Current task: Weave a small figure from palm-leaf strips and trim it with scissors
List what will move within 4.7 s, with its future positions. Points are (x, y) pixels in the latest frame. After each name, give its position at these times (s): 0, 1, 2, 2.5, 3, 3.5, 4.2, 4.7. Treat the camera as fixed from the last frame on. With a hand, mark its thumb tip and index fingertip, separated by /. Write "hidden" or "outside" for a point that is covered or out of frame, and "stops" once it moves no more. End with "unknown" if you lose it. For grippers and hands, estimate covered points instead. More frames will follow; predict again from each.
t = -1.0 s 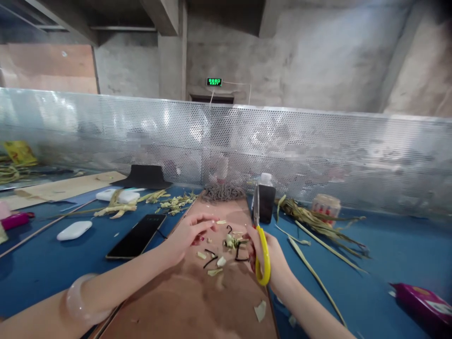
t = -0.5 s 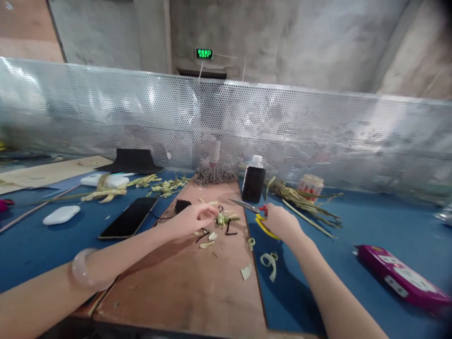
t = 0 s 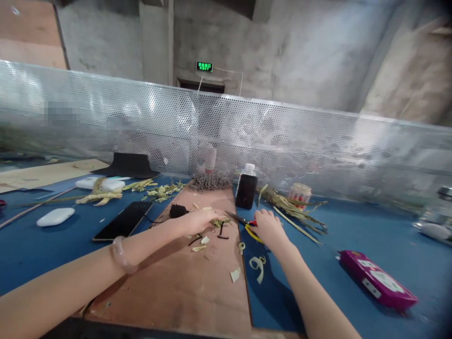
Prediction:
red and yellow scissors: (250, 226) (259, 233) stops
small woven palm-leaf figure: (218, 223) (209, 211) (210, 214) (213, 209) (214, 213) (216, 214) (216, 209) (213, 205)
left hand: (214, 224)/(228, 223) (208, 209)/(209, 213) (210, 210)/(211, 216) (211, 208)/(210, 214) (215, 214)/(211, 216) (217, 216)/(212, 216) (212, 204)/(210, 212) (209, 202)/(210, 208)
right hand: (251, 227)/(254, 222) (212, 213)/(209, 211) (211, 215)/(211, 214) (213, 212)/(213, 208) (215, 209)/(213, 211) (217, 210)/(216, 211) (222, 203)/(216, 207) (215, 214)/(212, 211)

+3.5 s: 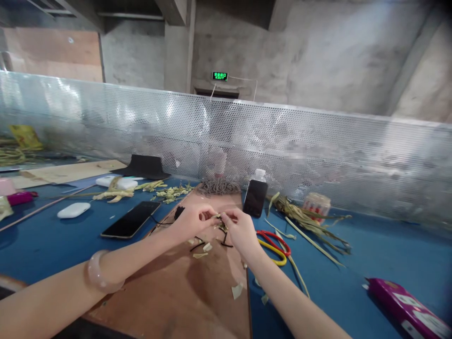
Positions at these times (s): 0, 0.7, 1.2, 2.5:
small woven palm-leaf figure: (220, 219) (220, 214) (217, 210) (221, 212)
left hand: (221, 222)/(216, 221) (217, 209)/(214, 216) (214, 206)/(214, 212) (220, 216)/(223, 211)
right hand: (221, 215)/(220, 216) (227, 208)/(220, 212) (219, 219)/(216, 216) (216, 222)/(222, 220)

